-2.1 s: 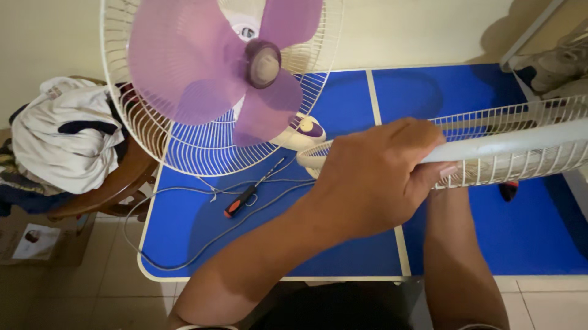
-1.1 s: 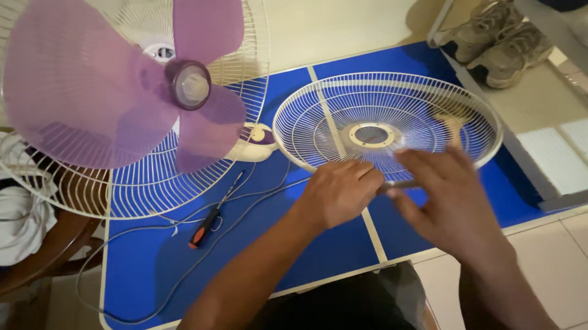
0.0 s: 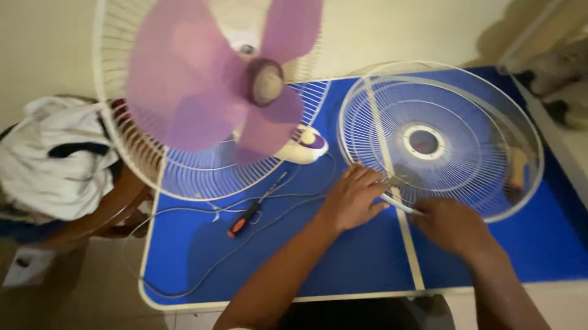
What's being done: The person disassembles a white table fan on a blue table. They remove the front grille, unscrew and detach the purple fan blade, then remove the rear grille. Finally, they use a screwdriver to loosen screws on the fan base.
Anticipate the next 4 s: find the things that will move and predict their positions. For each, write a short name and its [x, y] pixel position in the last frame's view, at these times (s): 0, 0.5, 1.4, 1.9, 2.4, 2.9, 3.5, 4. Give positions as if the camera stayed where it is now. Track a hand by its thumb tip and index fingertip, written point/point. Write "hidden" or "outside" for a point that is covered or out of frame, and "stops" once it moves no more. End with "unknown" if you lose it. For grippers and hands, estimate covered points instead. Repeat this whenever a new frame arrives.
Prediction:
white wire front fan grille: [424, 142] [409, 145] [410, 140] stops
translucent round blade cap nut: [268, 83] [268, 83] [256, 85] stops
left hand: [384, 206]/[385, 188] [220, 181]/[197, 166] [148, 88]/[86, 45] [136, 94]/[60, 26] [130, 98]/[62, 21] [119, 94]/[85, 82] [137, 88]/[120, 85] [135, 86]/[120, 82]
right hand: [412, 218]/[415, 213] [325, 181]/[330, 157] [256, 92]/[266, 75] [250, 91]/[266, 83] [251, 91]/[259, 81] [252, 86]/[260, 80] [251, 84]/[262, 80] [248, 90]/[261, 78]

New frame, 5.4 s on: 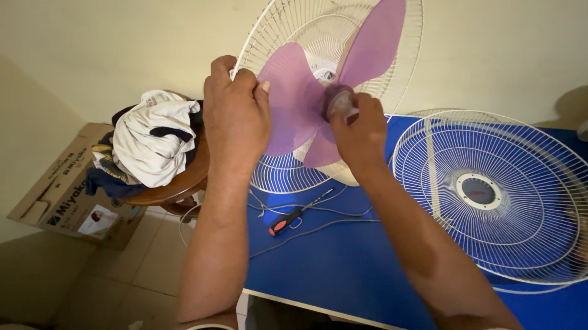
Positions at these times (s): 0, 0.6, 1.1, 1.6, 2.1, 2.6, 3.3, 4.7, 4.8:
right hand: [337, 107]/[352, 99] [341, 104]/[351, 109] [341, 108]/[353, 105] [337, 112]/[352, 104] [336, 117]/[352, 102] [333, 116]/[351, 99] [331, 108]/[345, 103] [332, 118]/[348, 102] [333, 118]/[347, 102]

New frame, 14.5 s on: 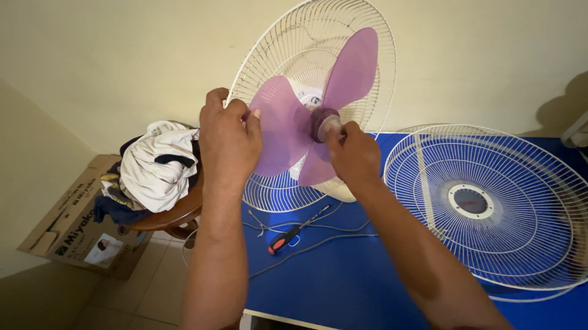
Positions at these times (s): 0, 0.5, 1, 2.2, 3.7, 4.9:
translucent round blade cap nut: [331, 127] [329, 129] [330, 128] hidden [441, 217] [441, 217]
right hand: [329, 130]/[340, 131] [329, 133]/[341, 132] [325, 137]/[342, 123] [443, 212]/[443, 202] [326, 127]/[334, 113] [327, 129]/[335, 118]

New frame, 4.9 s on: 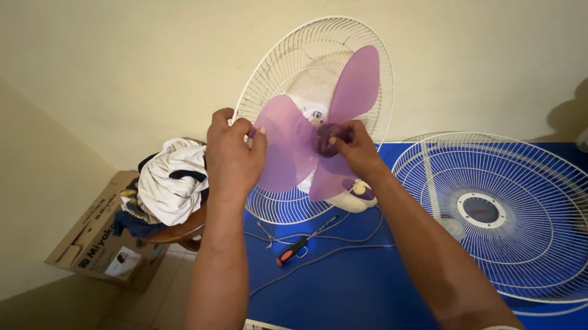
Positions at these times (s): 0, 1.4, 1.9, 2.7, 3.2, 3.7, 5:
purple three-blade fan propeller: [330, 139] [329, 141] [330, 140] [331, 140] [330, 141] [335, 142] [403, 163]
left hand: [262, 131]/[251, 133] [265, 133]/[252, 114] [268, 130]/[254, 121] [270, 130]/[254, 120] [269, 131]/[254, 121] [271, 128]/[253, 120] [272, 123]/[256, 119]
right hand: [333, 142]/[340, 131] [334, 140]/[342, 132] [334, 140]/[342, 131] [336, 142]/[343, 133] [335, 141]/[344, 132] [338, 140]/[346, 133] [404, 164]/[415, 159]

